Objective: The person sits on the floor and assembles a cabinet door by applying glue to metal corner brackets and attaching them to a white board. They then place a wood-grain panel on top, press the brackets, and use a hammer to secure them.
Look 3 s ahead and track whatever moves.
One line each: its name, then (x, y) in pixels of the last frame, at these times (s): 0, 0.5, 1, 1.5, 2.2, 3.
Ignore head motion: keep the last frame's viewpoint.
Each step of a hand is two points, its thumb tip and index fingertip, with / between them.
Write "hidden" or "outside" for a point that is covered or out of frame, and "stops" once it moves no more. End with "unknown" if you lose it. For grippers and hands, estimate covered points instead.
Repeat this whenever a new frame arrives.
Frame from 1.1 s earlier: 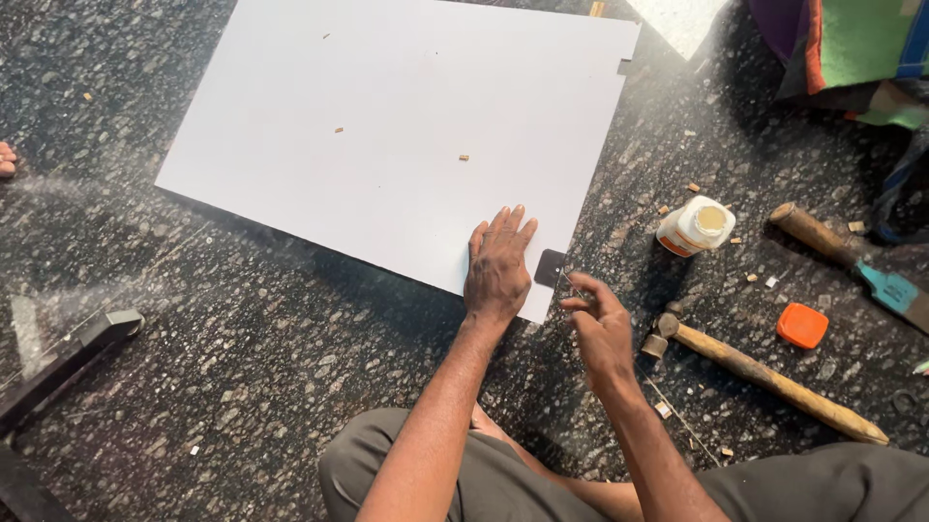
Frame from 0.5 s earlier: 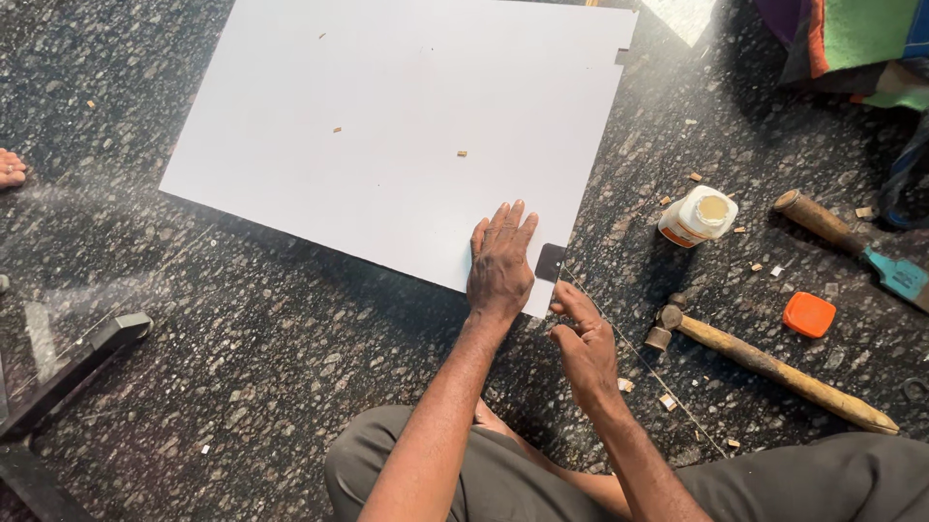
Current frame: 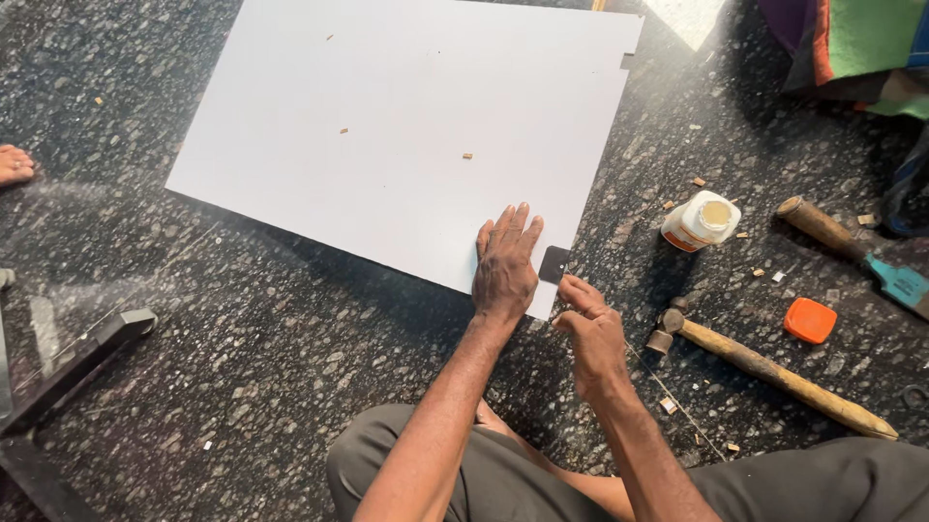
metal corner bracket: hidden hidden hidden outside outside (652, 57)
left hand: (521, 246)/(537, 221) (516, 242)/(535, 220) (519, 240)/(535, 221) (519, 236)/(529, 218) (624, 352)/(645, 324) (569, 144)/(552, 111)
right hand: (559, 324)/(556, 284) (580, 316)/(567, 286) (583, 320)/(575, 289) (840, 299)/(840, 281) outside (649, 70)/(651, 64)

